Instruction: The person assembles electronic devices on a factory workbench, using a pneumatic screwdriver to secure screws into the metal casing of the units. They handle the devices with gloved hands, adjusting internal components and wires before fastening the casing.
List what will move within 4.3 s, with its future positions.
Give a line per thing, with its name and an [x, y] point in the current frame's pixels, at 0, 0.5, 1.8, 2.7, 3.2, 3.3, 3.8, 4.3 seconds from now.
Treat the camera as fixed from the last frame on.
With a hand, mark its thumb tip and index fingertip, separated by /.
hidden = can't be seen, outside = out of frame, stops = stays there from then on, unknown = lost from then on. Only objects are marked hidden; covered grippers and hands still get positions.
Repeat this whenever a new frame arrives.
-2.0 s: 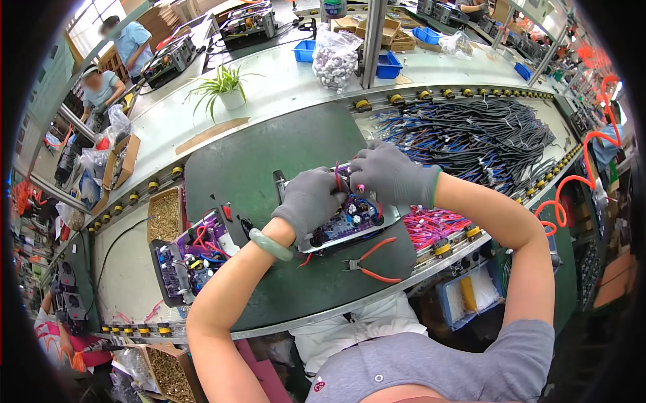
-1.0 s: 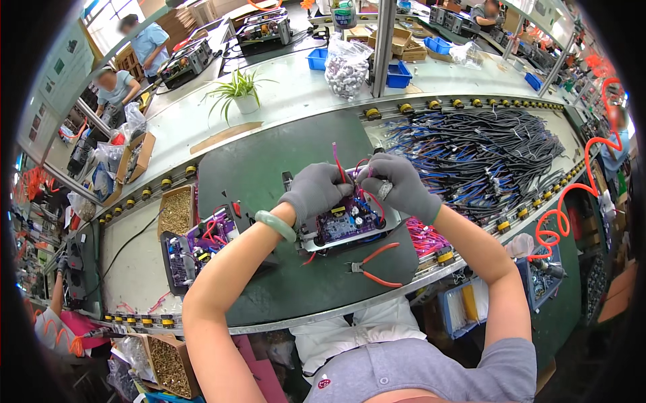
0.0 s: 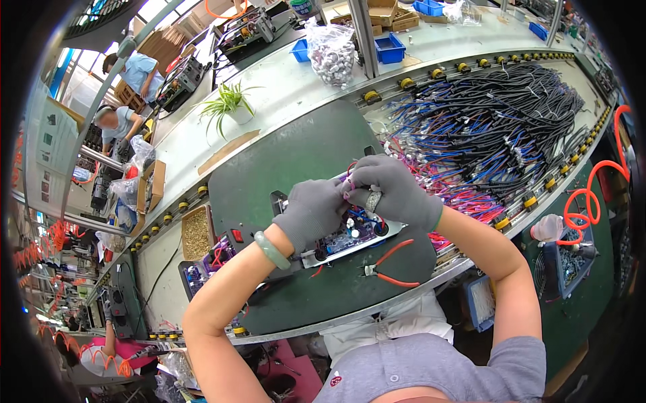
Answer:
left hand: [345, 203]/[344, 194] [348, 196]/[341, 191] [365, 178]/[363, 175] [360, 173]/[358, 180] [364, 165]/[367, 173] [369, 178]/[366, 185] [354, 177]/[350, 175] [358, 177]/[355, 178]
right hand: [351, 198]/[354, 189] [354, 187]/[355, 182] [390, 171]/[385, 162] [384, 176]/[381, 142] [383, 176]/[378, 144] [385, 178]/[380, 144] [383, 175]/[378, 150] [382, 178]/[381, 156]

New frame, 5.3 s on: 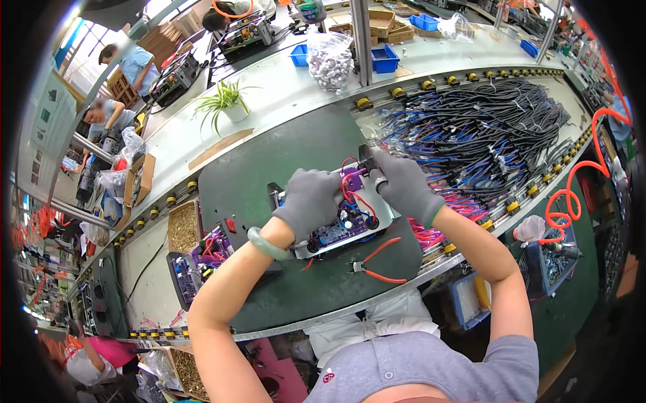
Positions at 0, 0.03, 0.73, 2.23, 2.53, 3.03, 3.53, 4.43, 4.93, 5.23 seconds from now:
open metal device with purple circuit board: [204, 264] [204, 264] [204, 264] [248, 261] [223, 280] [223, 280] [223, 280] [223, 280] [223, 280] [229, 278]
black power cord: hidden hidden hidden [269, 260] [268, 266] [267, 267] [265, 265] [253, 284] [249, 282] [258, 273]
left hand: [338, 195]/[333, 187] [338, 195]/[333, 187] [244, 212]/[246, 183] [247, 305]/[240, 298] [182, 298]/[170, 283] [255, 281]/[249, 267] [259, 282]/[252, 279] [230, 259]/[228, 251] [230, 254]/[229, 252] [241, 258]/[236, 256]
right hand: [375, 173]/[372, 150] [375, 173]/[372, 151] [433, 191]/[425, 185] [279, 264]/[264, 257] [280, 268]/[267, 262] [282, 268]/[281, 263] [280, 272]/[273, 263] [228, 259]/[217, 250] [240, 258]/[217, 233] [250, 261]/[250, 225]

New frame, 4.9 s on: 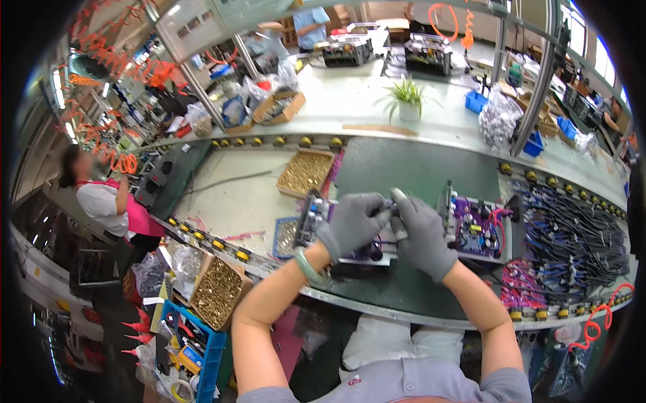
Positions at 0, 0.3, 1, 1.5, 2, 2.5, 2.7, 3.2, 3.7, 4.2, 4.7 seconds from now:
open metal device with purple circuit board: [345, 232] [350, 233] [349, 232] [347, 233] [347, 233] [349, 228] [351, 228] [351, 228] [350, 226] [359, 242] [354, 240]
black power cord: [392, 243] [389, 244] [385, 249] [397, 241] [397, 244] [477, 275] [477, 277] [476, 278] [471, 277] [466, 269] [466, 269]
left hand: [386, 211]/[383, 210] [378, 223]/[373, 218] [381, 221]/[377, 219] [378, 210]/[374, 209] [389, 210]/[387, 204] [374, 218]/[370, 216] [373, 218]/[369, 216] [371, 219]/[368, 218] [375, 220]/[374, 217] [363, 211]/[357, 208] [350, 212]/[355, 208]
right hand: [395, 219]/[398, 186] [390, 228]/[402, 202] [393, 226]/[404, 200] [390, 212]/[389, 204] [397, 211]/[393, 190] [383, 236]/[404, 199] [385, 238]/[406, 202] [386, 235]/[403, 201] [381, 234]/[398, 202] [486, 286]/[490, 279] [532, 282]/[535, 279]

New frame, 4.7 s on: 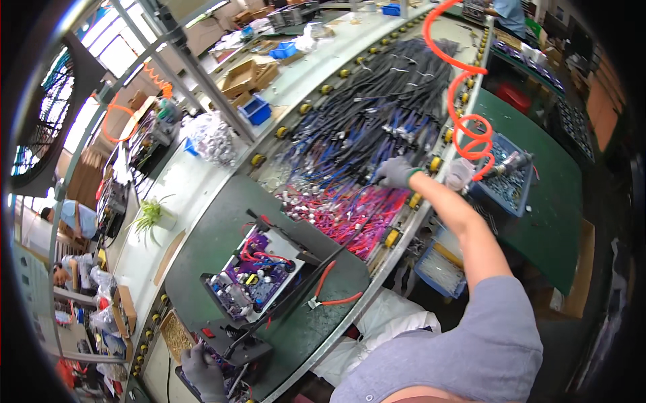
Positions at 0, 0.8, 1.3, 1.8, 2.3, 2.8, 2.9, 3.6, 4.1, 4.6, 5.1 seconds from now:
open metal device with purple circuit board: [228, 363] [209, 367] stops
black power cord: [380, 176] [292, 236] [300, 235] [295, 237] [290, 239] [290, 241] [294, 237] [295, 240] [294, 238] [294, 237] hidden
left hand: [204, 354]/[202, 349] [288, 246]/[283, 237] [298, 247]/[290, 242] [262, 231]/[264, 222] [271, 214]/[270, 210] [267, 216]/[268, 211] [269, 217]/[267, 213] [261, 241]/[260, 243] [269, 240]/[267, 238] [259, 231]/[256, 223] [259, 235]/[262, 231]
right hand: [382, 186]/[381, 179] [303, 232]/[292, 226] [314, 229]/[302, 227] [262, 217]/[249, 193] [262, 215]/[235, 203] [261, 215]/[240, 199] [267, 216]/[241, 209] [276, 221]/[266, 207] [277, 222]/[262, 206] [257, 227]/[258, 217] [263, 231]/[256, 224]

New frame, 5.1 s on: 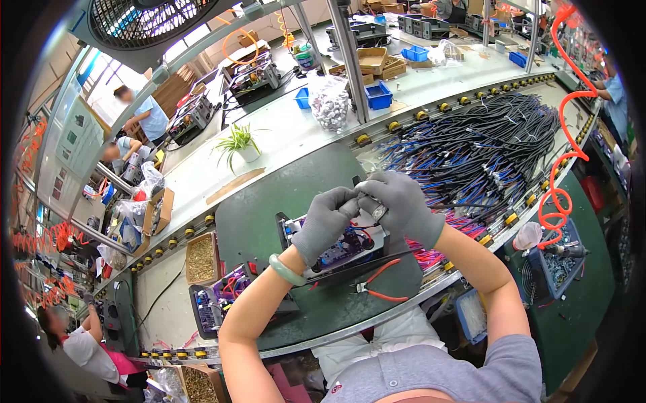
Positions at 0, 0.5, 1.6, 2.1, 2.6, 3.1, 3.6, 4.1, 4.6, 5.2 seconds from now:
open metal device with purple circuit board: [336, 242] [337, 237] [336, 237] [328, 225] [324, 192] [331, 209] [331, 215] [342, 217] [330, 218] [330, 218]
open metal device with purple circuit board: [226, 298] [226, 298] [226, 298] [245, 301] [241, 291] [243, 260] [262, 291] stops
black power cord: [363, 263] [363, 263] [363, 263] [346, 269] [350, 259] [311, 199] [317, 204] [337, 257] stops
black power cord: hidden hidden [389, 218] [396, 187] [402, 160] [418, 186] [408, 180] [398, 174] [388, 169] [388, 169]
left hand: [359, 202]/[360, 200] [349, 209]/[342, 213] [211, 263]/[202, 244] [216, 330]/[207, 325] [200, 304]/[205, 298] [210, 247]/[212, 259] [221, 300]/[226, 292] [217, 371]/[203, 370] [208, 342]/[207, 340] [204, 320]/[203, 321]
right hand: [366, 200]/[363, 190] [372, 203]/[367, 182] [374, 200]/[371, 181] [343, 248]/[330, 230] [310, 166]/[312, 163] [323, 181]/[326, 178] [321, 179]/[322, 174] [333, 175]/[328, 164] [483, 218]/[486, 203] [567, 246]/[569, 235]

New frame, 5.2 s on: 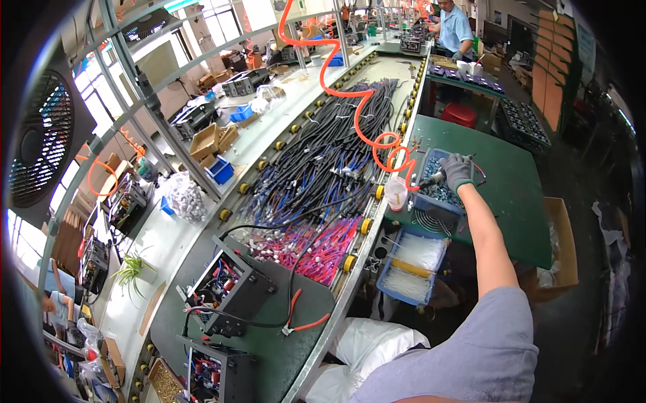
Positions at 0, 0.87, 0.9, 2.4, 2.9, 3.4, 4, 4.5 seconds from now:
open metal device with purple circuit board: [217, 375] [217, 375] [217, 375] [213, 384] [216, 382] [217, 389] [214, 395] [206, 393]
pneumatic screwdriver with orange coiled hose: [442, 174] [279, 301] [277, 303] [211, 319] [207, 324] [176, 331] [178, 342] [160, 382]
left hand: outside [235, 362]/[246, 355] [236, 362]/[247, 356] outside [215, 400]/[211, 400] [211, 392]/[210, 390] [211, 390]/[212, 388] outside
right hand: [448, 169]/[443, 160] [262, 339]/[236, 306] [258, 346]/[232, 313] [203, 321]/[189, 306] [197, 335]/[187, 320] [167, 356]/[160, 337] [173, 371]/[165, 357] [167, 399]/[158, 388]

